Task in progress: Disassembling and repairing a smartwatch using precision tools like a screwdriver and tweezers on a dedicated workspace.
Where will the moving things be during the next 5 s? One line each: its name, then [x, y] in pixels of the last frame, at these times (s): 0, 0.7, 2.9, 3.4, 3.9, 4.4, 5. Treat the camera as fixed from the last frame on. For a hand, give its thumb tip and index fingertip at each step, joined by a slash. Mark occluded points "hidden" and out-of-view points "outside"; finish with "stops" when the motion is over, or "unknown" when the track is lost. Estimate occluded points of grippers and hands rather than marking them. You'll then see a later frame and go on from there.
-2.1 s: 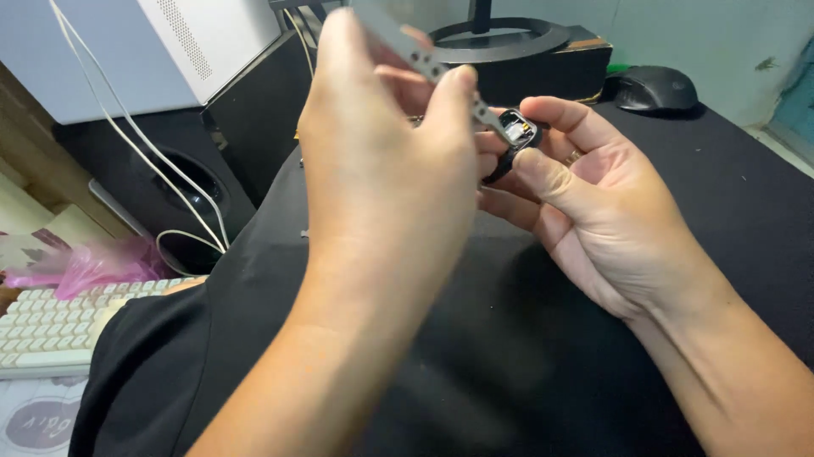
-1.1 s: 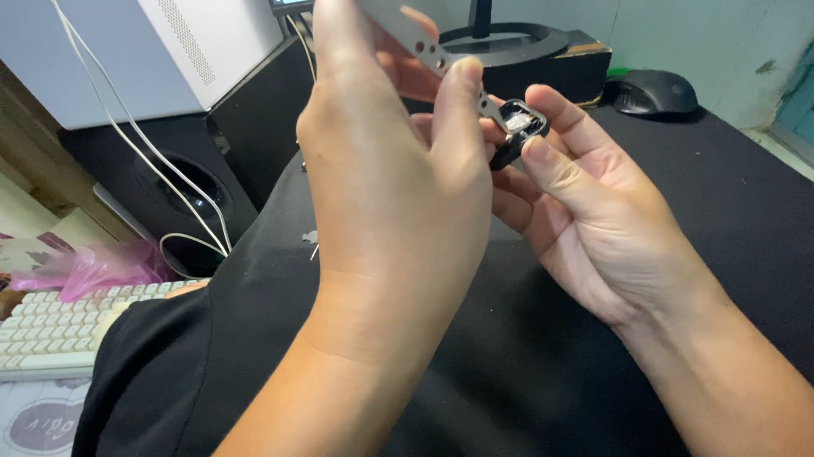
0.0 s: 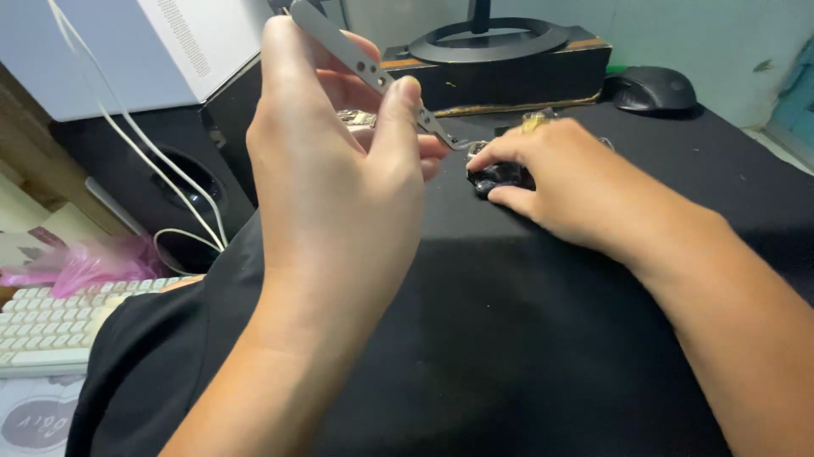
curved metal tweezers: [379, 79] [395, 138] [530, 161] [522, 163] [485, 180] [461, 159] [415, 120]
black smartwatch case: [499, 178] [539, 165] [546, 175] [546, 175] [516, 187] [503, 182] [504, 112]
left hand: [397, 78]/[365, 65] [414, 142]/[401, 132] [529, 175]/[513, 188] [524, 182]/[508, 192] [493, 198]/[489, 197] [474, 184]/[468, 185] [458, 95]/[466, 144]
right hand: [490, 197]/[469, 169] [540, 171]/[529, 152] unknown

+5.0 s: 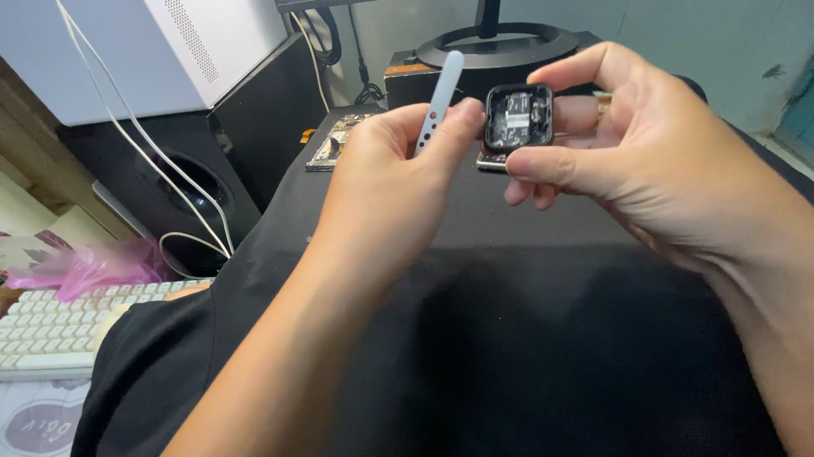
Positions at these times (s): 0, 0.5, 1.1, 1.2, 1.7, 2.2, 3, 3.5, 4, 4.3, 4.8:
curved metal tweezers: [430, 127] [352, 145] [357, 96] [341, 91] [306, 174] [423, 146] [463, 81] [338, 181] [330, 193] [325, 200] [316, 213]
black smartwatch case: [519, 119] [518, 121] [522, 112] [523, 112] [584, 122] [507, 150] [486, 131] stops
gold smartwatch case: [492, 163] [492, 163] [492, 163] [492, 163] [492, 163] [492, 163] [492, 163] [504, 178] [504, 200] [505, 205] [499, 206]
gold precision screwdriver: [347, 213] [347, 213] [347, 213] [347, 213] [347, 213] [347, 213] [347, 213] [347, 213] [360, 195] [331, 141] [286, 176]
left hand: [474, 103]/[481, 152] [326, 60]/[391, 128] [372, 69]/[353, 63] [342, 56]/[336, 60] [338, 182]/[325, 196] [461, 148]/[424, 200] [472, 98]/[440, 94] [322, 190]/[330, 165] [352, 196]/[327, 202] [321, 146]/[312, 164] [302, 179]/[271, 203]
right hand: [516, 165]/[538, 88] [511, 176]/[537, 91] [519, 159]/[540, 85] [521, 160]/[539, 85] [572, 150]/[603, 102] [506, 187]/[521, 129] [533, 178]/[524, 140] [499, 186]/[502, 189] [508, 214]/[495, 181] [508, 218]/[494, 194] [504, 222]/[491, 183]

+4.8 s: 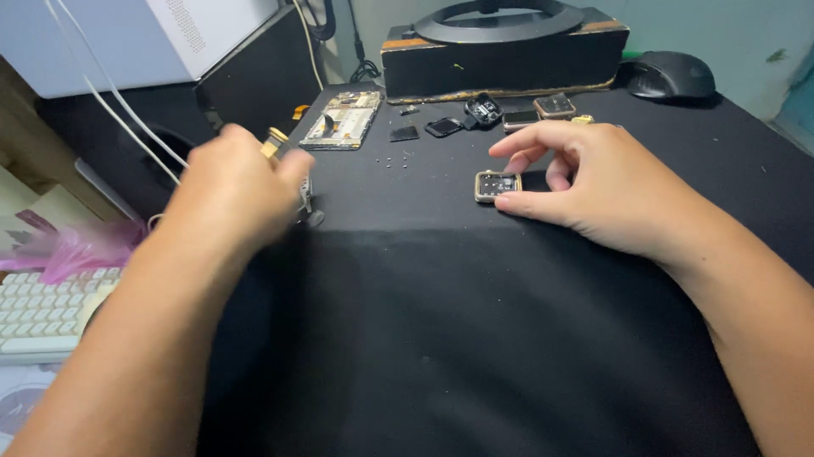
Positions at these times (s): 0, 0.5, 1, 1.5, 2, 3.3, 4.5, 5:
curved metal tweezers: [307, 193] [331, 173] [344, 177] [331, 214] [324, 180] [312, 177] stops
gold precision screwdriver: [271, 147] [300, 155] [320, 162] [330, 172] [309, 158] [428, 116] [487, 105] [480, 105]
left hand: [292, 158]/[259, 183] [307, 172]/[305, 180] [315, 177]/[324, 174] [351, 185]/[324, 189] [329, 180]/[322, 175] [442, 126]/[387, 36] [478, 138]/[498, 18] [488, 134]/[486, 18]
right hand: [502, 203]/[489, 162] [503, 201]/[491, 165] [504, 203]/[490, 167] [503, 203]/[490, 168] [500, 202]/[486, 161] [494, 206]/[483, 184] stops

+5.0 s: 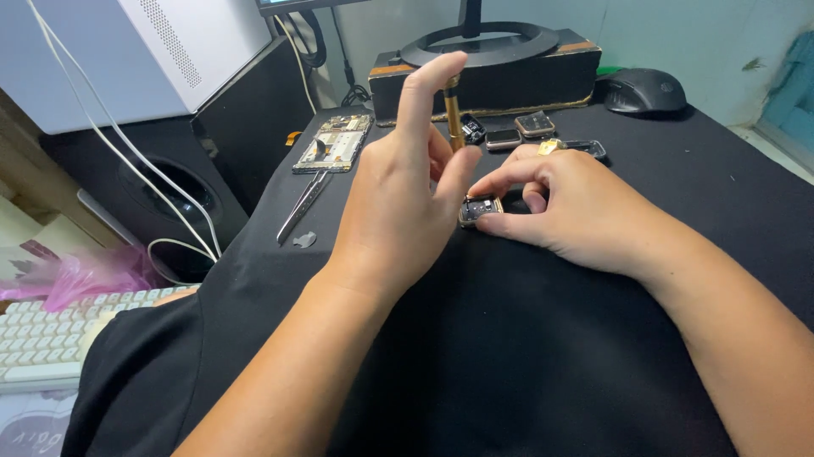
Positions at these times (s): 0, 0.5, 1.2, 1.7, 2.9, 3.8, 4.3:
left hand: [468, 160]/[459, 57] [466, 162]/[460, 56] [468, 163]/[460, 57] [460, 162]/[462, 52] [461, 157]/[452, 55] [461, 163]/[448, 54] [458, 167]/[423, 57]

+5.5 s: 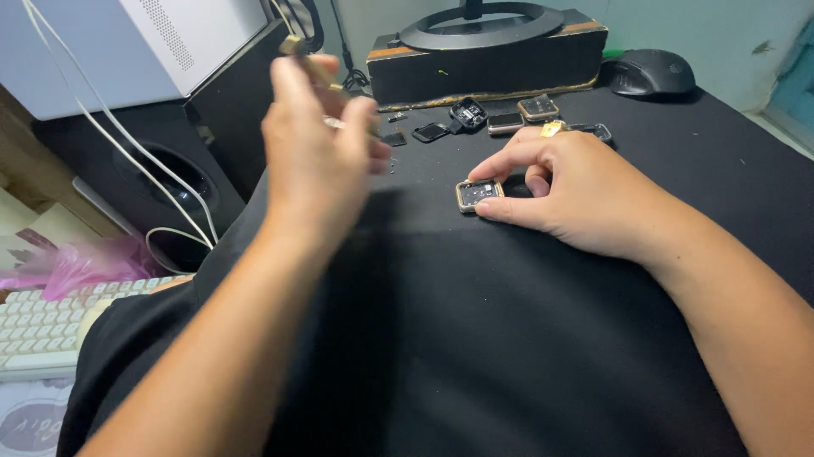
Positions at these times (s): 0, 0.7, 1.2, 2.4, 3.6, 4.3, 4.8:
gold precision screwdriver: [333, 95] [438, 129] [475, 119] [466, 113] [464, 117] stops
left hand: [364, 102]/[338, 74] [454, 151]/[416, 52] [477, 147]/[490, 33] [470, 131]/[472, 25] [473, 135]/[470, 31] [471, 142]/[458, 28] [470, 145]/[451, 27]

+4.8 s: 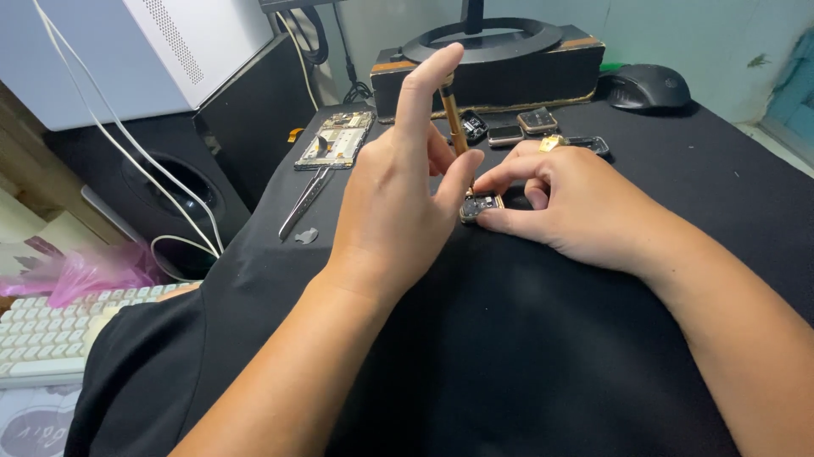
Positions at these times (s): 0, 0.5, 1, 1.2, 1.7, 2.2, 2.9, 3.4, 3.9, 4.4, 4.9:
gold precision screwdriver: [458, 136] [398, 116] [328, 127] [324, 117] [430, 144] [454, 141] stops
left hand: [468, 160]/[450, 49] [424, 142]/[365, 43] [346, 129]/[328, 123] [350, 120]/[333, 110] [445, 159]/[412, 70] [459, 166]/[452, 65] [466, 169]/[467, 65] [464, 171]/[464, 66] [467, 167]/[465, 60] [465, 173]/[460, 64] [465, 173]/[457, 64]

